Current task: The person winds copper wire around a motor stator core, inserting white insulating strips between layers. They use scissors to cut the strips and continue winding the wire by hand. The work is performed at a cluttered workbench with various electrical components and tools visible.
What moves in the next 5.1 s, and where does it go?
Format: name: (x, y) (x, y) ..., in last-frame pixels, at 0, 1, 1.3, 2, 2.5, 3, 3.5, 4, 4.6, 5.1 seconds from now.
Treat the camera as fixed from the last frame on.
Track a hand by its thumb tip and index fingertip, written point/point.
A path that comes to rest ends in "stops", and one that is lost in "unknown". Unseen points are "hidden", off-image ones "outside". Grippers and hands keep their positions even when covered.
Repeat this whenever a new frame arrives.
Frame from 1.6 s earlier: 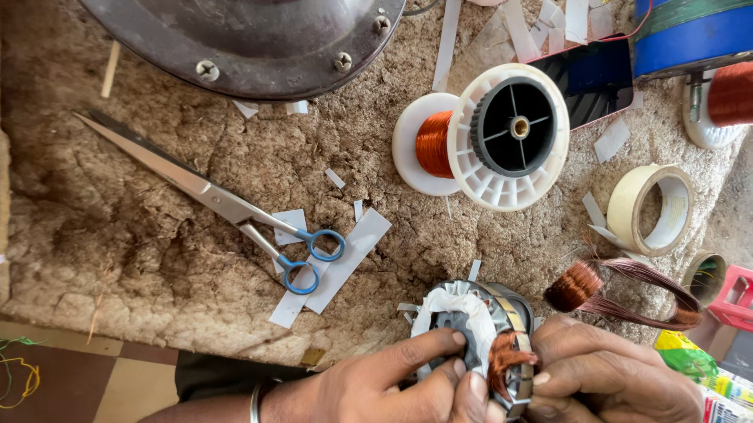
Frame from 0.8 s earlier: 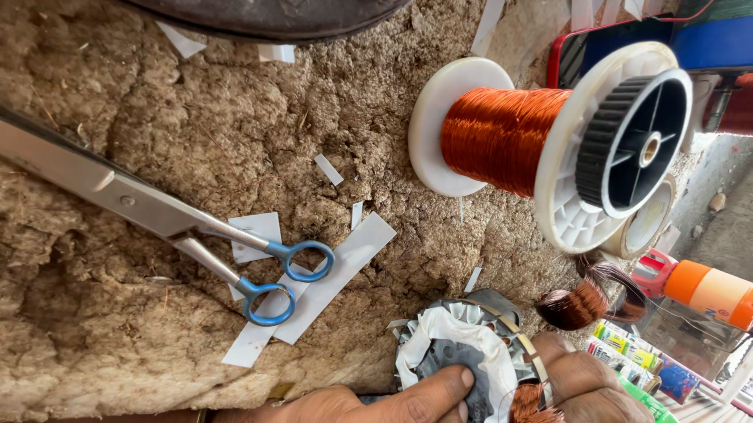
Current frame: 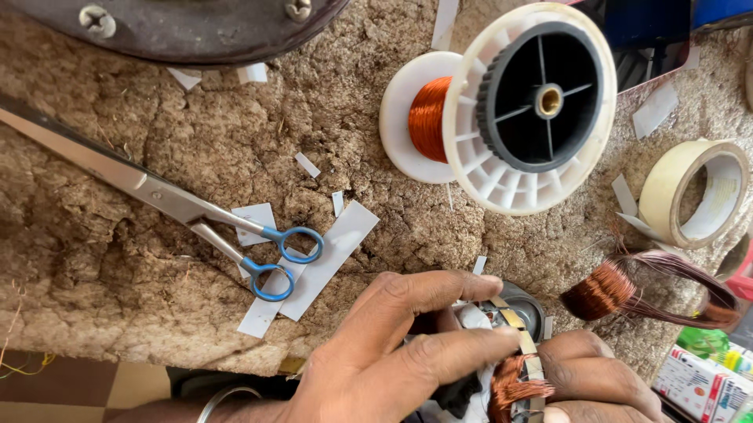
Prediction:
motor stator with copper windings: (494, 364) (507, 369) (520, 376) outside (614, 411) (591, 411) outside outside outside outside
left hand: (472, 391)/(498, 341) outside/(523, 355) outside/(532, 355) outside/(611, 367) outside/(602, 356) outside/(614, 392) outside outside outside outside

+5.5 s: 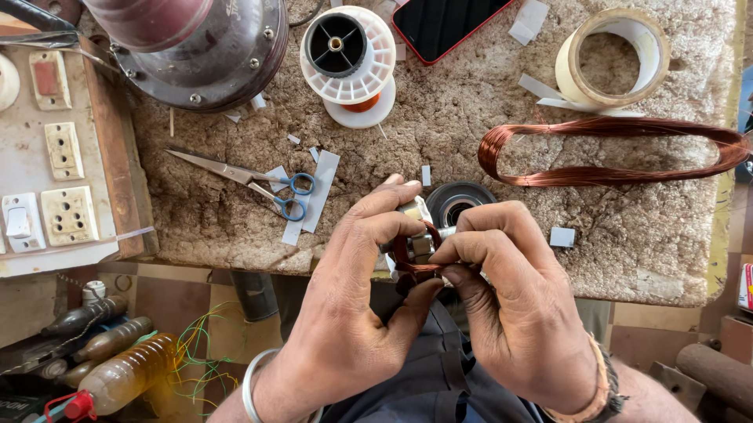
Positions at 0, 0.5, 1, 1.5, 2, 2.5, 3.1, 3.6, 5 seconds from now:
motor stator with copper windings: (414, 239) (401, 239) (404, 241) (394, 240) (373, 236) (383, 235) (377, 227) (394, 227) (383, 217)
left hand: (433, 285)/(417, 222) (425, 282)/(401, 225) (419, 283)/(408, 240) (410, 286)/(392, 243) (395, 280)/(364, 205) (386, 282)/(354, 199) (379, 280)/(351, 197) unknown
right hand: (455, 264)/(448, 250) (465, 243)/(466, 229) (444, 260)/(446, 247) (433, 257)/(435, 243) (416, 262)/(436, 232) (421, 239)/(438, 234) (413, 233)/(433, 227) (417, 231)/(440, 224) (449, 223)/(468, 226)

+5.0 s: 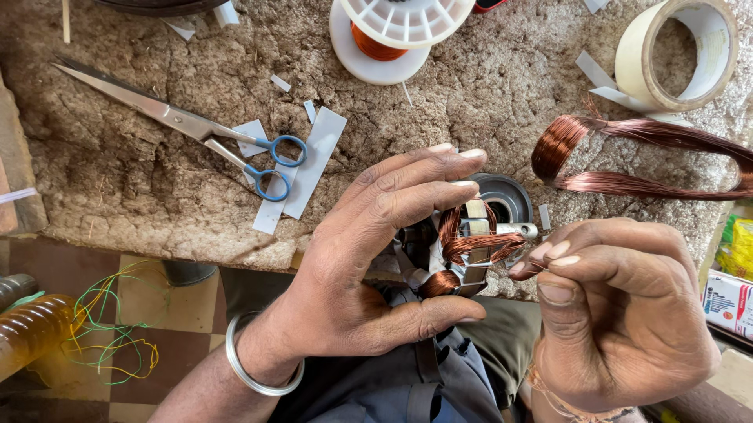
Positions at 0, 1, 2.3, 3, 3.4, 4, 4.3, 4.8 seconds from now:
motor stator with copper windings: (465, 244) (463, 249) (466, 266) (457, 255) (455, 258) (457, 257) (456, 249) (456, 249)
blue-handled scissors: (191, 125) (191, 125) (191, 125) (191, 125) (191, 125) (191, 125) (191, 125) (193, 151)
left hand: (479, 323)/(466, 189) (475, 336)/(461, 201) (474, 350)/(467, 246) (460, 340)/(446, 226) (460, 343)/(443, 228) (452, 359)/(433, 225) (348, 288)/(322, 228) (187, 218)/(200, 167)
right hand: (546, 258)/(567, 263) (594, 271)/(623, 272) (535, 293)/(574, 243) (485, 260)/(504, 244) (463, 264)/(488, 251) (711, 277)/(703, 272) (663, 316)/(660, 302) (610, 364)/(623, 368)

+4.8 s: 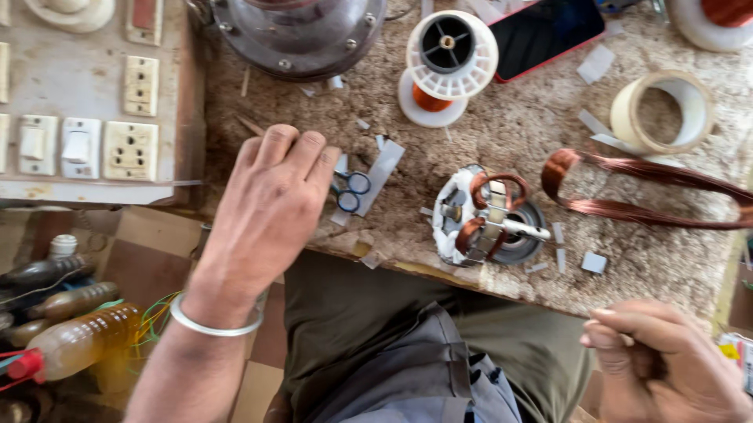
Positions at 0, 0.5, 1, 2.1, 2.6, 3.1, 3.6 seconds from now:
motor stator with copper windings: (480, 219) (480, 219) (480, 219) (466, 192) (466, 195) stops
blue-handled scissors: (300, 165) (332, 228) (554, 331) (515, 191) (520, 188) (531, 191) (550, 200)
left hand: (317, 182)/(330, 153) (384, 245)/(393, 235) (562, 345)/(594, 316) (438, 184)/(438, 123) (433, 178)/(439, 126) (436, 187)/(437, 123) (438, 193)/(434, 127)
right hand: (603, 329)/(614, 332) (533, 323)/(553, 306) (530, 315)/(553, 285) (541, 208)/(527, 175) (550, 202)/(529, 175) (556, 203)/(529, 175) (594, 202)/(561, 180)

